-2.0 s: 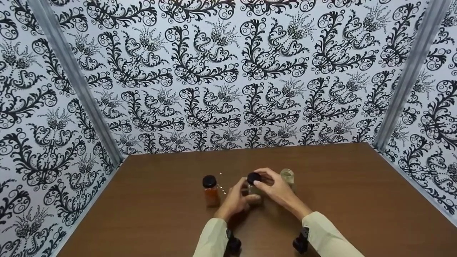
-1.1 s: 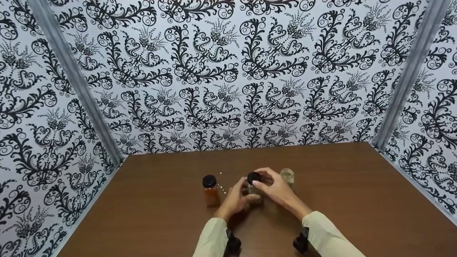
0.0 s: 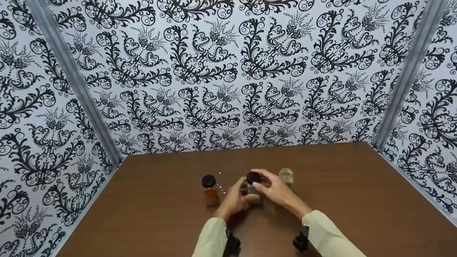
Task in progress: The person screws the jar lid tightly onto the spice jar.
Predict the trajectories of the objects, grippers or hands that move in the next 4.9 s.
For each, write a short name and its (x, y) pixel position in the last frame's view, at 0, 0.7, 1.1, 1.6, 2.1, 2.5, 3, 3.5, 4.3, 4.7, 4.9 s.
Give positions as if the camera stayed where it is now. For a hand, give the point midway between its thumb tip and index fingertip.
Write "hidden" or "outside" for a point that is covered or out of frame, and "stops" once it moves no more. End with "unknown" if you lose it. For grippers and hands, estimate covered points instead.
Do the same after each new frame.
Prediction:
left hand: (258, 190) (258, 190) (258, 190) (258, 190) (258, 190) (258, 190) (256, 189) (252, 183) (265, 188) (282, 196) (285, 195)
right hand: (253, 179) (253, 178) (253, 180) (252, 179) (252, 180) (252, 179) (256, 178) (264, 185) (286, 202) (291, 207) (293, 208)

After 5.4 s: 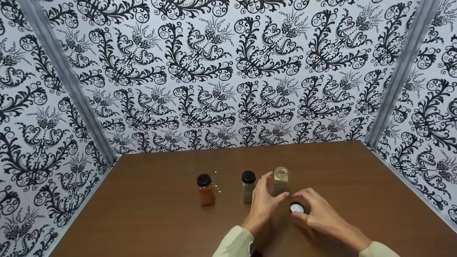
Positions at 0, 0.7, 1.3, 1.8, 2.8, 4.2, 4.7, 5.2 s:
black jar lid: (297, 208) (297, 208) (297, 208) (295, 207) (290, 177) (282, 169) stops
right hand: (292, 209) (292, 209) (291, 212) (292, 210) (290, 180) (284, 172) stops

